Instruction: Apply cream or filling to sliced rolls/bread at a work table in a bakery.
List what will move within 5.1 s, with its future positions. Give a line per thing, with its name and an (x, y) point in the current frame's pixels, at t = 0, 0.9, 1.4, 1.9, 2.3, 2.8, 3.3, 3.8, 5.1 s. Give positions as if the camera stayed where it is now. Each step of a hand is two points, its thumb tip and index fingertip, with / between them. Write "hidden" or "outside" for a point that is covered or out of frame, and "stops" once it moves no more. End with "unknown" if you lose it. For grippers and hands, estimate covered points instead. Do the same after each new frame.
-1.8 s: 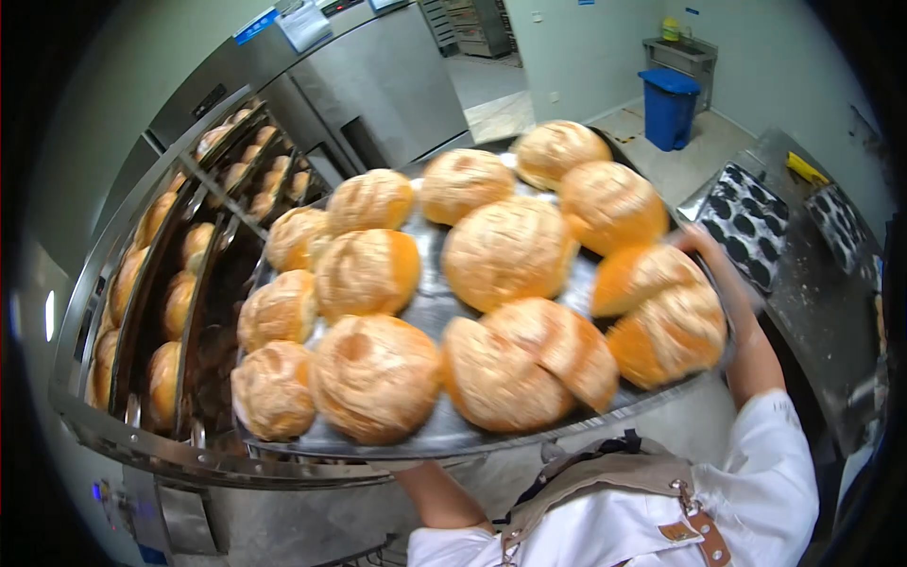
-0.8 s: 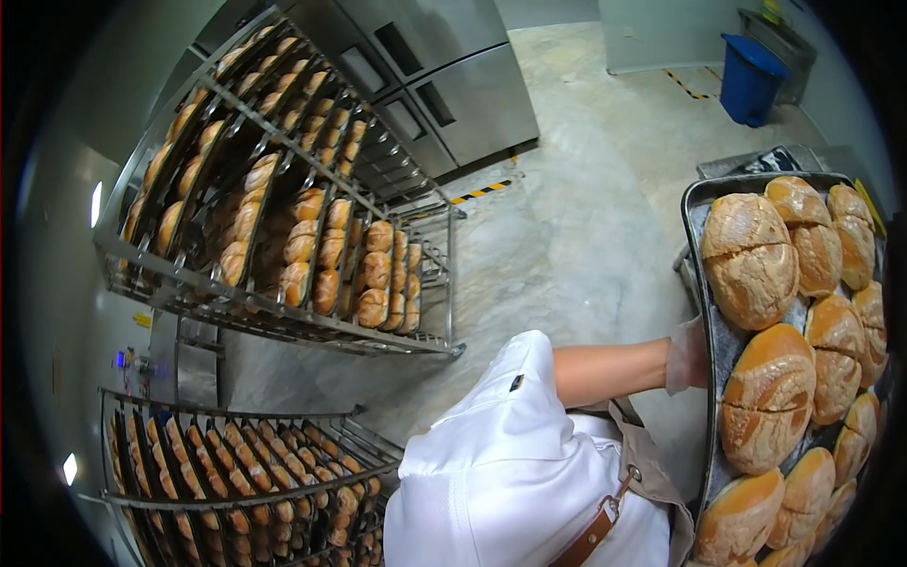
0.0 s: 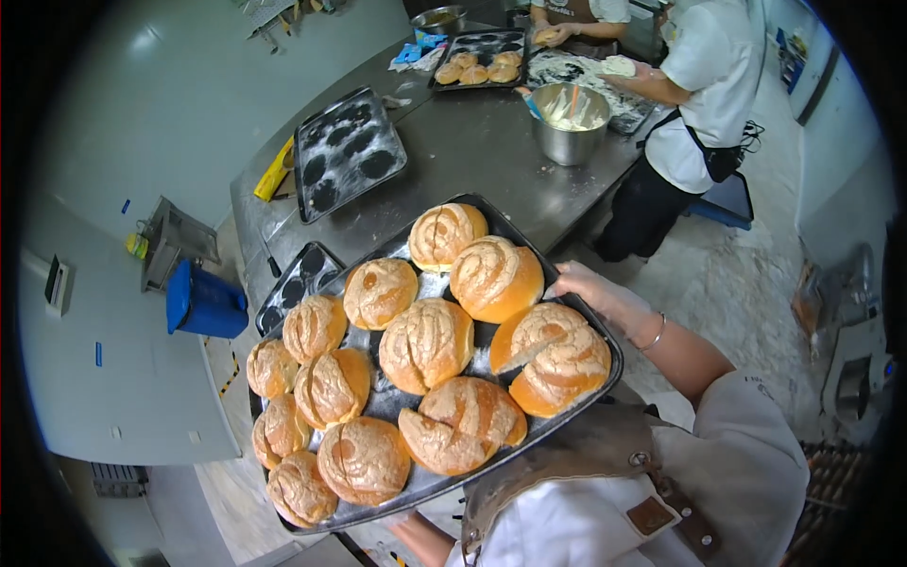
black baking tray of sliced rolls: (418, 366) (460, 216) (456, 169) (461, 154) (455, 146) stops
sliced round bread roll: (302, 489) (387, 320) (411, 270) (451, 249) (465, 218) (459, 221) (455, 207) (465, 211) (465, 211)
left hand: (361, 469)/(379, 447) (415, 267)/(419, 259) (431, 227)/(452, 212) (488, 185)/(493, 180) (458, 181)/(442, 188) (443, 183)/(441, 193) (442, 164)/(427, 175) (465, 183)/(466, 191) (290, 257)/(290, 262)
right hand: (551, 290)/(535, 294) (554, 182)/(548, 185) (564, 171)/(552, 185) (565, 167)/(558, 180) (482, 157)/(481, 161) (450, 164)/(463, 171) (458, 145)/(467, 148) (517, 58)/(516, 59) (532, 97)/(532, 96)

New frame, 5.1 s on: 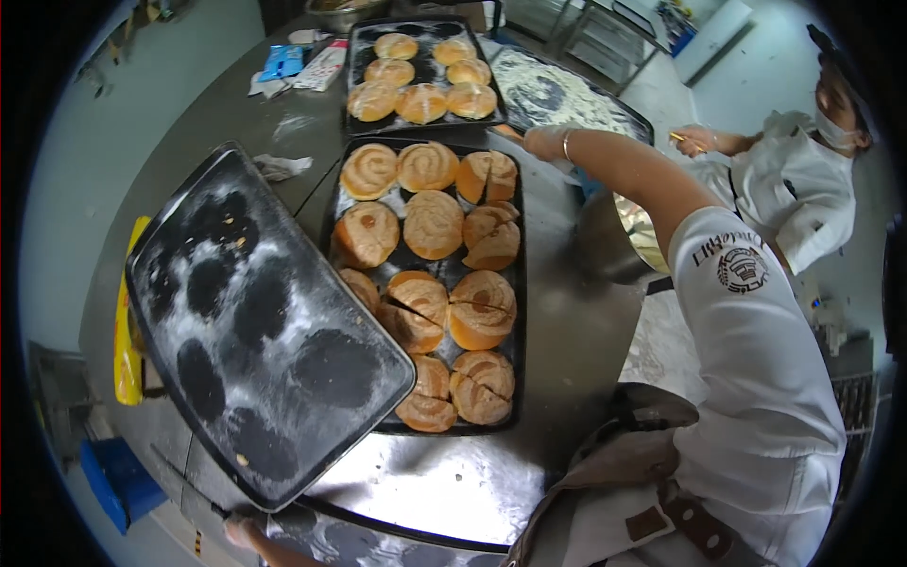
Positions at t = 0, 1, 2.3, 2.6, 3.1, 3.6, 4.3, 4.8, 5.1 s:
sliced round bread roll: (482, 386) (482, 386) (634, 319) (678, 312) hidden hidden hidden (656, 275) (653, 272)
blue spatula: (659, 239) (659, 239) (659, 239) (659, 239) hidden hidden (728, 232) (748, 233) (755, 229)
black-handled bread knife: (198, 493) hidden (267, 523) stops
left hand: (234, 515)/(237, 517) outside (767, 372)/(723, 345) (764, 277)/(740, 255) (680, 220)/(673, 221) (672, 247)/(662, 249) (744, 257)/(727, 259) (764, 260)/(739, 248) (770, 253)/(748, 249)
right hand: (540, 155)/(535, 151) (658, 402)/(635, 393) (759, 302)/(748, 308) (772, 294)/(745, 282) unknown

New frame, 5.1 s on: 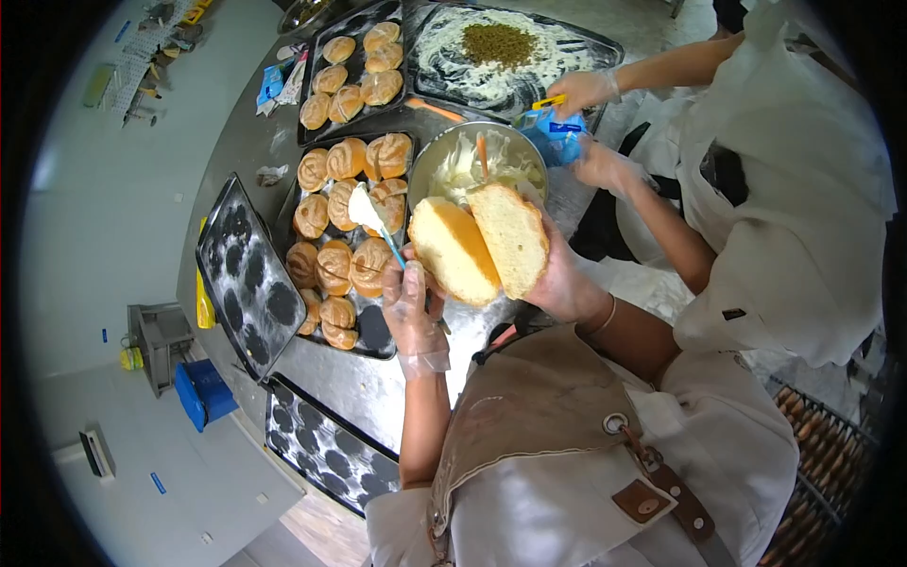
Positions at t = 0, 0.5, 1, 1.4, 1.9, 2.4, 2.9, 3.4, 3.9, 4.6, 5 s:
sliced round bread roll: (479, 244) (478, 244) (514, 207) (495, 205) (507, 243) (493, 254) (366, 316) (403, 393) (407, 376) (412, 352) (415, 351)
blue spatula: (385, 235) (387, 238) (426, 260) (445, 249) (417, 233) (458, 358) (438, 464) (482, 490) (478, 479) (502, 483) (509, 471)
left hand: (415, 262)/(411, 252) (414, 268)/(414, 254) (421, 295)/(413, 266) (410, 315)/(419, 267) (390, 276)/(394, 246) (432, 412)/(425, 388) (473, 502)/(451, 496) (523, 513)/(494, 522) (520, 507)/(490, 519) (539, 512)/(513, 524) (553, 498)/(523, 513)
right hand: (536, 199)/(480, 197) (533, 192)/(480, 192) (554, 176)/(503, 169) (549, 162)/(487, 158) (555, 190)/(503, 194) (527, 219)/(476, 223) (369, 311)/(365, 329) (401, 388)/(400, 408) unknown

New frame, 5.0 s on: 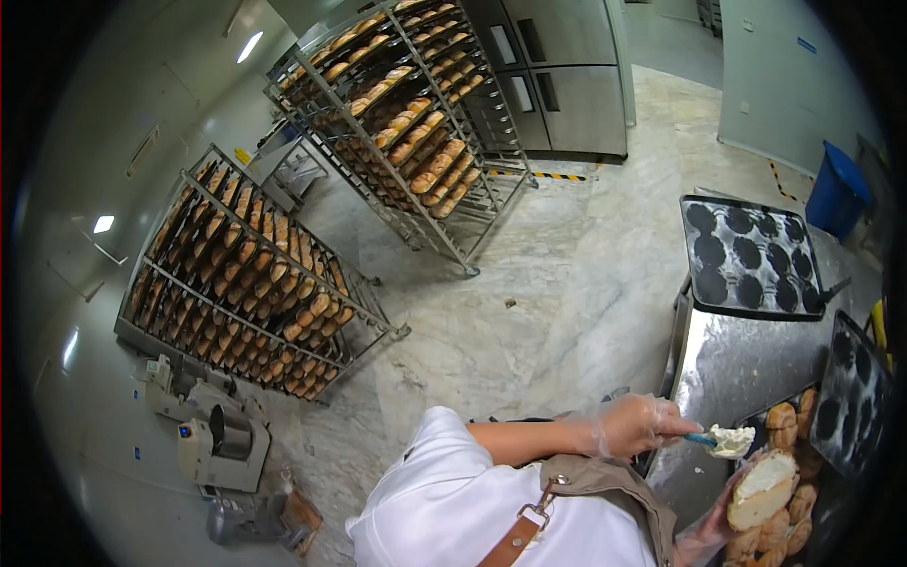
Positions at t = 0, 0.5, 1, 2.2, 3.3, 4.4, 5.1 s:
sliced round bread roll: (769, 479) (767, 483) (764, 487) (767, 450) (755, 498) (762, 508) (792, 507)
blue spatula: (706, 439) (706, 439) (706, 437) (707, 388) (729, 425) (781, 404) (810, 487)
left hand: (669, 444)/(700, 430) (665, 441)/(698, 432) (671, 443)/(700, 430) (686, 389)/(707, 377) (697, 424)/(725, 412) (770, 393)/(785, 398) (816, 440)/(819, 472)

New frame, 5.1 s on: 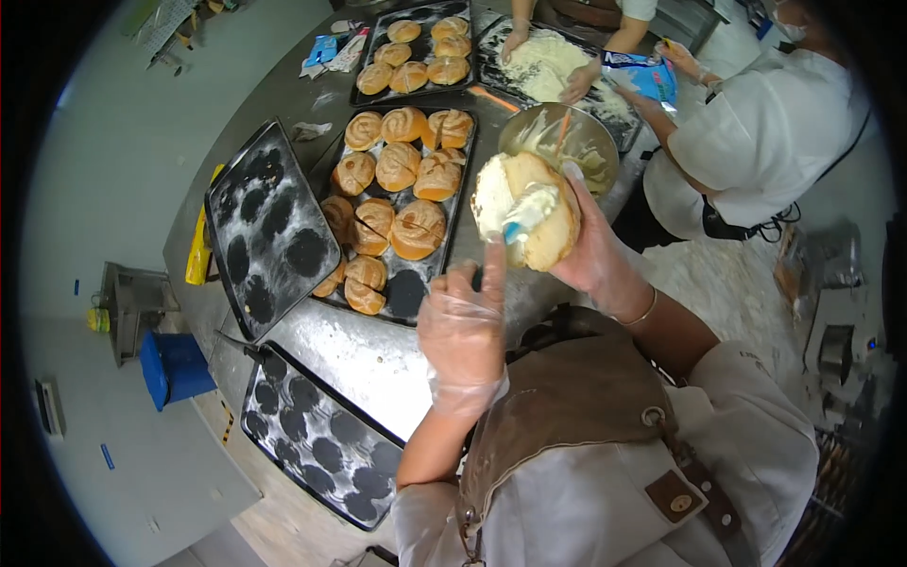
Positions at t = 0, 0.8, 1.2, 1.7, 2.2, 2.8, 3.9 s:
sliced round bread roll: (526, 210) (526, 221) (517, 276) (546, 230) (573, 154) (581, 117) (577, 174)
blue spatula: (512, 231) (497, 301) (420, 237) (440, 201) (434, 209) (450, 209) (464, 237)
left hand: (476, 292)/(496, 245) (460, 330)/(468, 314) (402, 273)/(402, 246) (417, 236)/(418, 219) (426, 241)/(424, 228) (449, 232)/(444, 221) (461, 257)/(454, 243)
right hand: (571, 172)/(522, 164) (566, 187)/(525, 182) (558, 229)/(515, 223) (579, 198)/(535, 191) (616, 179)/(573, 129) (641, 133)/(572, 106) (612, 154)/(561, 148)

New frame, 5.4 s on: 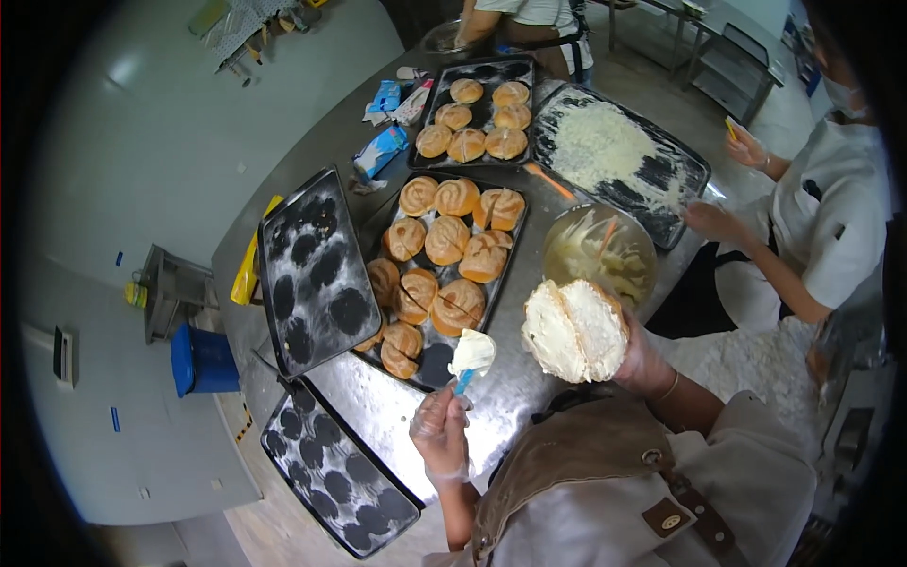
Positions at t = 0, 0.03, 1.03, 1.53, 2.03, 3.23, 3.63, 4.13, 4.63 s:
sliced round bread roll: (575, 330) (576, 330) (578, 320) (586, 325) (581, 316) (583, 321) (556, 342) (516, 377) (502, 397)
blue spatula: (465, 377) (465, 376) (466, 369) (472, 372) (469, 365) (466, 367) (447, 381) (422, 412) (413, 434)
left hand: (455, 400)/(453, 384) (455, 400)/(453, 384) (460, 389)/(458, 373) (464, 394)/(463, 377) (463, 386)/(462, 367) (463, 386)/(461, 368) (446, 400)/(442, 382) (424, 432)/(419, 412) (416, 451)/(408, 435)
right hand: (600, 305)/(566, 290) (600, 304)/(566, 289) (607, 280)/(562, 284) (613, 302)/(576, 287) (608, 284)/(576, 279) (613, 357)/(586, 285) (597, 372)/(563, 301) (573, 405)/(522, 329) (540, 423)/(508, 349)

